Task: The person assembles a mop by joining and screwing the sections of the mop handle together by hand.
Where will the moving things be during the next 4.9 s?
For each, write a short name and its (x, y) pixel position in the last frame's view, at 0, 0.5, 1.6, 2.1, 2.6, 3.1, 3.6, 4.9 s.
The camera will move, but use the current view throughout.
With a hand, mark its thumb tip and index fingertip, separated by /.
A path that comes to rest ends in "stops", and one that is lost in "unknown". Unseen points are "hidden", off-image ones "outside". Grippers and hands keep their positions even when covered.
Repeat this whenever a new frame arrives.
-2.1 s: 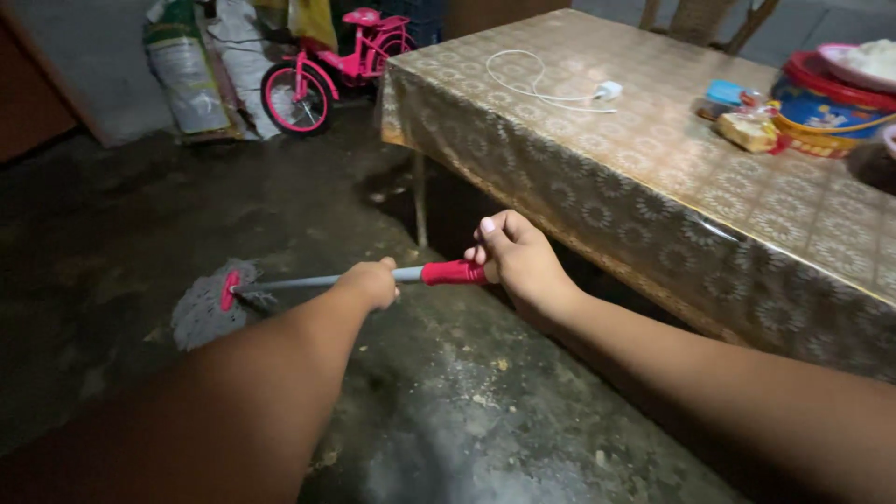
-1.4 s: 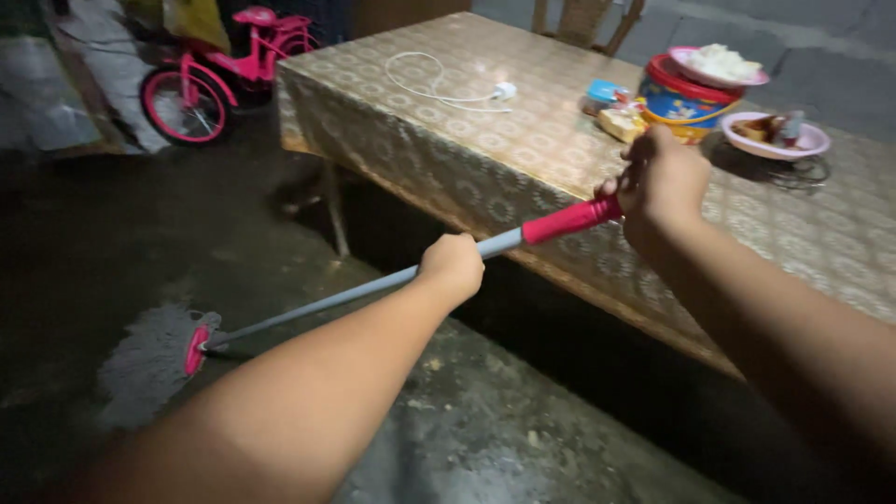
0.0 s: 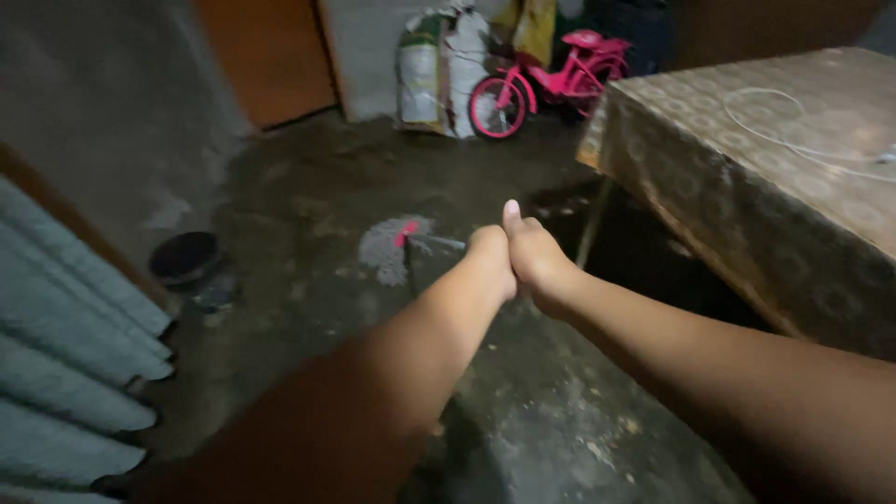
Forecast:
string mop with grey handle and red grip: (442, 242) (468, 230) outside outside outside (512, 279) (519, 287) (518, 243)
left hand: (508, 234)/(522, 237) (494, 243)/(505, 239) outside outside outside (489, 348)/(491, 362) (491, 361)/(491, 379) (482, 278)/(479, 288)
right hand: (517, 206)/(499, 238) (529, 243)/(506, 257) outside outside outside (483, 377)/(446, 365) (503, 390)/(452, 376) (531, 319)/(472, 283)

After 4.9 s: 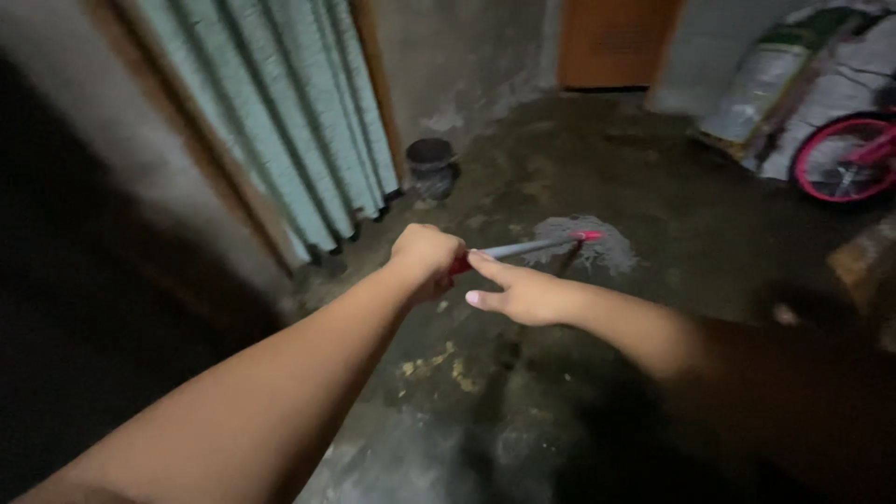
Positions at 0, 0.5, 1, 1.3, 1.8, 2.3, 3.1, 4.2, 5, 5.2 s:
string mop with grey handle and red grip: (515, 249) (543, 222) (571, 247) (431, 259) (561, 255) (583, 219) (429, 237) (588, 207) (397, 278) (377, 280)
left hand: (463, 247)/(459, 252) (464, 250)/(471, 238) (453, 278)/(462, 268) (401, 255)/(409, 259) (498, 256)/(501, 253) (558, 220)/(547, 224) (360, 246)/(405, 241) (576, 242)/(567, 234) (365, 310)/(405, 296) (327, 313)/(380, 293)
right hand: (470, 297)/(474, 254) (500, 269)/(500, 228) (475, 280)/(461, 249) (421, 275)/(412, 246) (500, 280)/(488, 255) (557, 266)/(570, 226) (430, 258)/(431, 226) (614, 263)/(617, 240) (410, 278)/(409, 264) (376, 296)/(385, 274)

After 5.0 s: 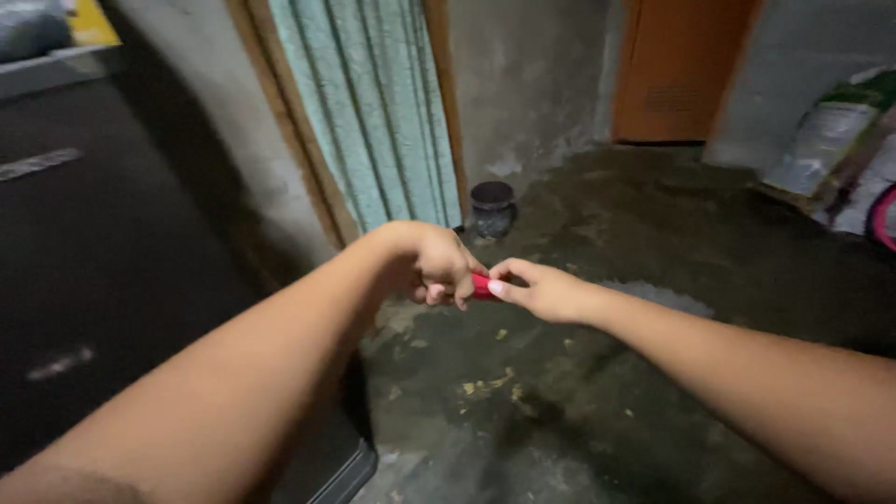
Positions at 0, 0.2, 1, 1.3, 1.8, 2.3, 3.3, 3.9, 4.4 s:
string mop with grey handle and red grip: (483, 287) (468, 287) (572, 241) (602, 218) (663, 194) (731, 146) (763, 145) (684, 148) (556, 181)
left hand: (460, 307)/(490, 301) (434, 305)/(471, 296) (560, 258)/(555, 254) (591, 231)/(582, 225) (634, 206)/(630, 203) (736, 136)/(739, 140) (729, 159)/(735, 159) (631, 146)/(627, 144) (554, 165)/(547, 169)
right hand: (493, 289)/(489, 280) (466, 300)/(470, 286) (570, 250)/(561, 243) (598, 226)/(589, 217) (638, 209)/(630, 195) (719, 158)/(715, 145) (787, 158)/(782, 147) (636, 172)/(632, 147) (557, 186)/(553, 192)

